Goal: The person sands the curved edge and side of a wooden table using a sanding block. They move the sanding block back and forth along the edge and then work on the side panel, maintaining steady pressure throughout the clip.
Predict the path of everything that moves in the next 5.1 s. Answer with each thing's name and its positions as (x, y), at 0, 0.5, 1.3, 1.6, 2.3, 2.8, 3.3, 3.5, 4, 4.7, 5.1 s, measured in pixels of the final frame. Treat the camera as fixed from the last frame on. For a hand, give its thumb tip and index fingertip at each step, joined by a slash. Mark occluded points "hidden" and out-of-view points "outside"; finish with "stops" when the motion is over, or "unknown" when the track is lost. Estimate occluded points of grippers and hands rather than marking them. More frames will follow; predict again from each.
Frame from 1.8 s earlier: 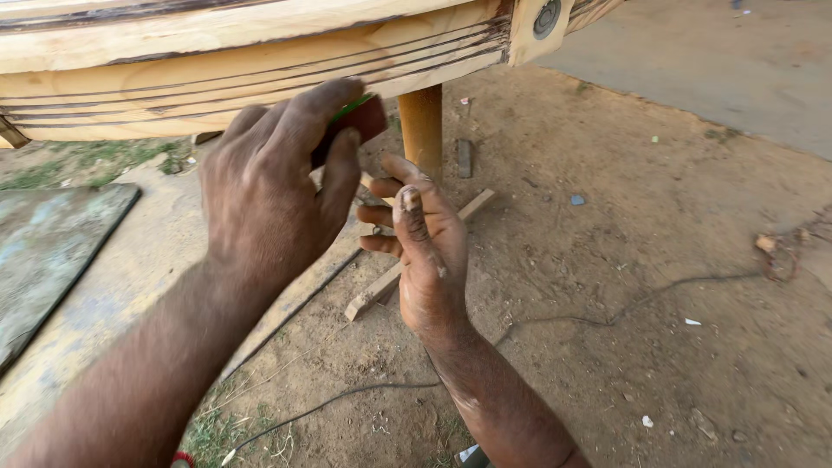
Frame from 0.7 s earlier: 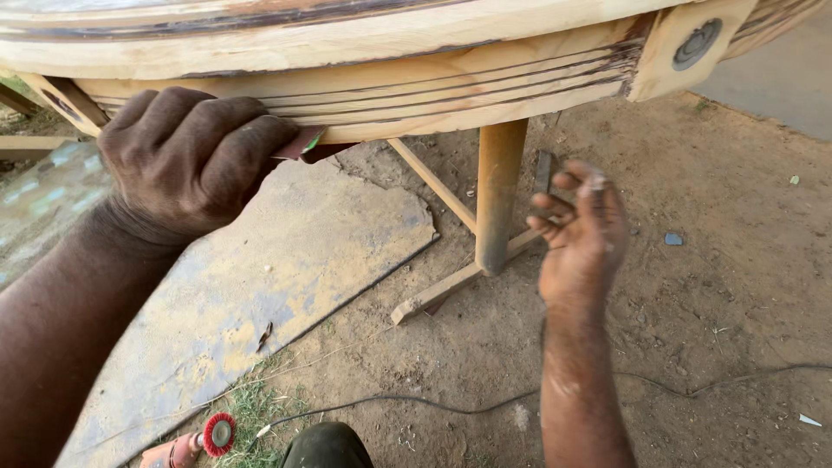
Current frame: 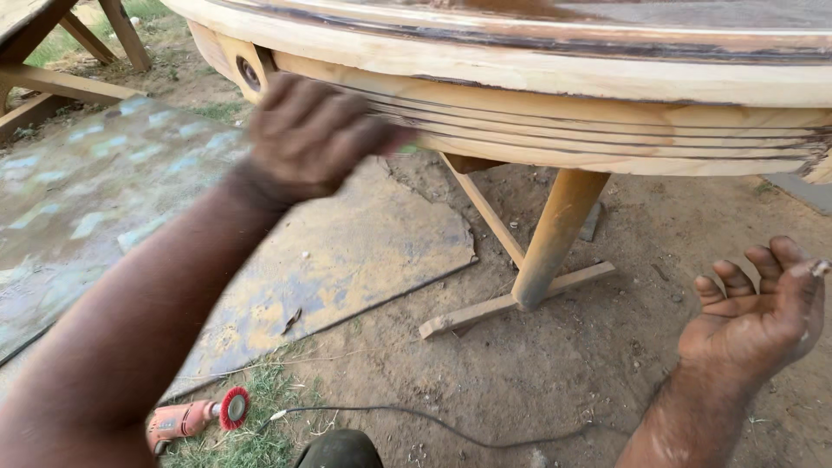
folded red-brown sandpaper with green backing: (399, 139) (394, 122) (384, 119) (579, 165) hidden hidden hidden (536, 165) (729, 189) (465, 151) (456, 151)
left hand: (423, 132)/(406, 100) (387, 127)/(362, 106) (415, 113)/(386, 84) (518, 117)/(515, 115) (756, 156)/(782, 148) (784, 161)/(777, 151) (741, 156)/(750, 150) (524, 159)/(495, 133) (661, 146)/(689, 147) (473, 142)/(437, 115) (712, 164)/(717, 145)
right hand: (809, 268)/(773, 252) (779, 254)/(757, 241) (648, 237)/(635, 231) (603, 236)/(594, 226) (563, 264)/(556, 251) (602, 267)/(590, 251) (597, 255)/(586, 236) (620, 252)/(606, 241) (604, 252)/(599, 241) (615, 238)/(611, 230) (584, 236)/(585, 219)

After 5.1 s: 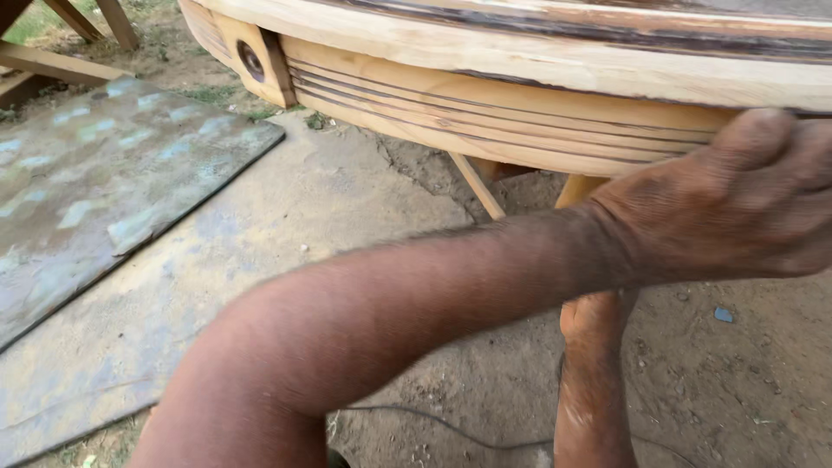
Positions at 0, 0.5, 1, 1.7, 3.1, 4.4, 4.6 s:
folded red-brown sandpaper with green backing: (487, 155) (475, 154) (502, 160) (548, 171) hidden (535, 153) (514, 152)
left hand: (775, 176)/(787, 157) (481, 141)/(433, 138) outside (586, 155)/(545, 132) outside (523, 122)/(495, 107) (500, 144)/(467, 121)
right hand: (610, 243)/(610, 224) (679, 259)/(669, 244) (641, 268)/(624, 253) (689, 276)/(661, 255) (622, 262)/(619, 240) (628, 246)/(620, 236) (669, 251)/(661, 241)

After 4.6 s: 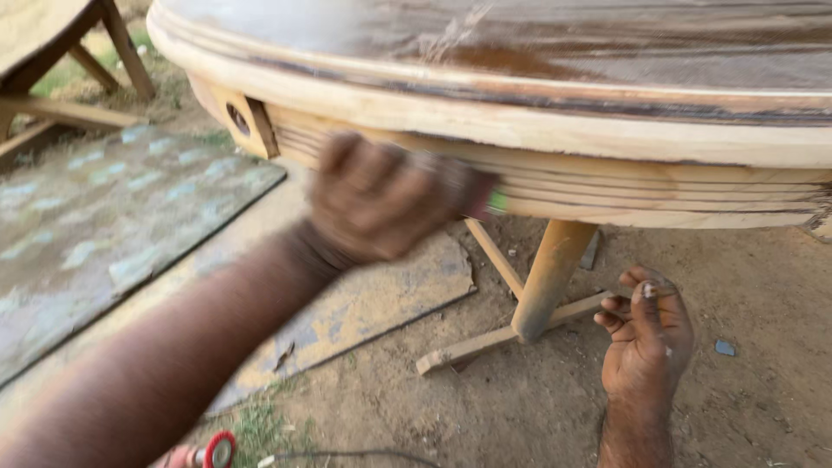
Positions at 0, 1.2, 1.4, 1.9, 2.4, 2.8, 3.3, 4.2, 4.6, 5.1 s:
folded red-brown sandpaper with green backing: (485, 194) (617, 214) (651, 219) (676, 224) (479, 198) (631, 321) (769, 231) (740, 267) (721, 301) (735, 308)
left hand: (472, 186)/(441, 166) (777, 182)/(751, 196) (635, 202)/(597, 180) (738, 200)/(669, 200) (486, 204)/(463, 197) (559, 398)/(595, 334) (499, 154)/(469, 88) (609, 178)/(567, 113) outside outside
right hand: (648, 286)/(641, 276) (587, 307)/(580, 291) (638, 315)/(624, 293) (639, 324)/(618, 300) (590, 353)/(597, 299) (615, 380)/(643, 304) (728, 247)/(809, 220) (691, 285)/(810, 231) (705, 314)/(768, 264) (732, 333)/(745, 280)

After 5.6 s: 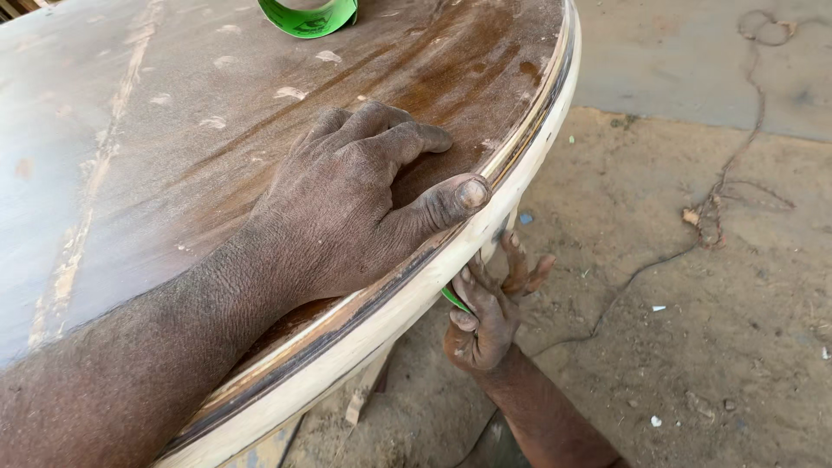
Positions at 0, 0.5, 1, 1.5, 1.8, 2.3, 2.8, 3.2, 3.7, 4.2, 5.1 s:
left hand: (480, 197)/(444, 137) (466, 206)/(430, 146) (482, 207)/(444, 142) (486, 203)/(446, 144) (483, 200)/(447, 145) (488, 205)/(452, 145) (494, 207)/(456, 145) (493, 211)/(456, 153) (488, 213)/(456, 148) (505, 210)/(458, 141) (503, 211)/(464, 146)
right hand: (466, 302)/(454, 266) (466, 324)/(452, 269) (463, 318)/(454, 270) (463, 307)/(454, 256) (465, 307)/(454, 258) (460, 315)/(458, 267) (464, 317)/(462, 260) (457, 293)/(446, 254) (459, 302)/(454, 263) (469, 320)/(462, 283) (477, 303)/(466, 269)

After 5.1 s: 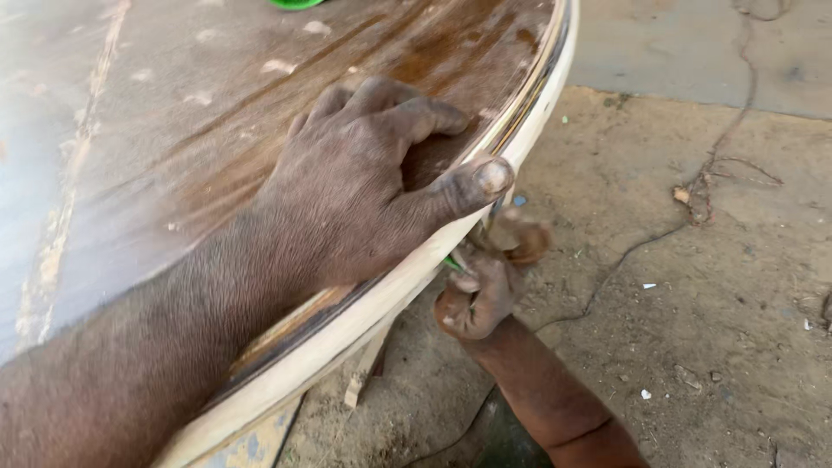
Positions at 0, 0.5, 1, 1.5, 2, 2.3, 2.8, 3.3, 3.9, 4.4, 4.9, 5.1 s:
folded red-brown sandpaper with green backing: (452, 263) (454, 273) (451, 278) (455, 267) (452, 256) (449, 260) (456, 267) (452, 277) (453, 276) (462, 265) (442, 287) (469, 275)
left hand: (499, 186)/(457, 122) (488, 187)/(449, 126) (494, 184)/(452, 124) (499, 183)/(459, 119) (499, 184)/(460, 125) (489, 188)/(452, 126) (495, 182)/(455, 125) (503, 185)/(461, 126) (503, 181)/(469, 127) (499, 184)/(462, 118) (485, 185)/(455, 121) (482, 183)/(454, 113)
right hand: (473, 284)/(461, 250) (462, 289)/(456, 254) (462, 284)/(456, 255) (469, 268)/(457, 243) (462, 280)/(463, 252) (463, 272)/(458, 248) (466, 280)/(457, 256) (467, 260)/(459, 230) (458, 264)/(450, 239) (471, 276)/(464, 252) (453, 308)/(448, 279) (480, 312)/(480, 270)

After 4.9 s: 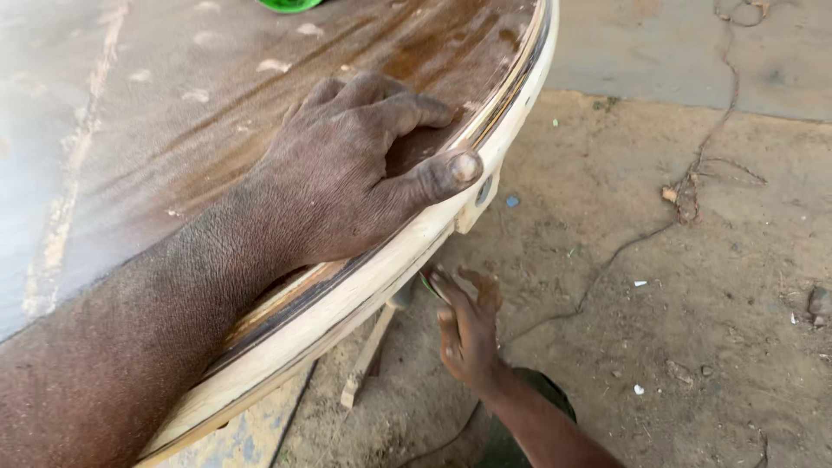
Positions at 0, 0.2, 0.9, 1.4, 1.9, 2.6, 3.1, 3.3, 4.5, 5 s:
folded red-brown sandpaper with green backing: (433, 282) (457, 267) (430, 265) (446, 262) (445, 259) (464, 244) (444, 260) (351, 350) (330, 337) (425, 258)
left hand: (466, 175)/(440, 118) (463, 173)/(439, 110) (463, 181)/(437, 119) (482, 177)/(445, 110) (473, 176)/(440, 119) (481, 181)/(450, 117) (488, 181)/(456, 115) (479, 179)/(454, 117) (485, 150)/(457, 103) (487, 151)/(463, 101)
right hand: (444, 303)/(439, 275) (468, 303)/(468, 263) (429, 292)/(423, 251) (454, 260)/(456, 227) (460, 264)/(457, 239) (473, 245)/(476, 214) (451, 259)/(465, 226) (364, 328)/(374, 315) (371, 326)/(365, 296) (416, 280)/(435, 236)

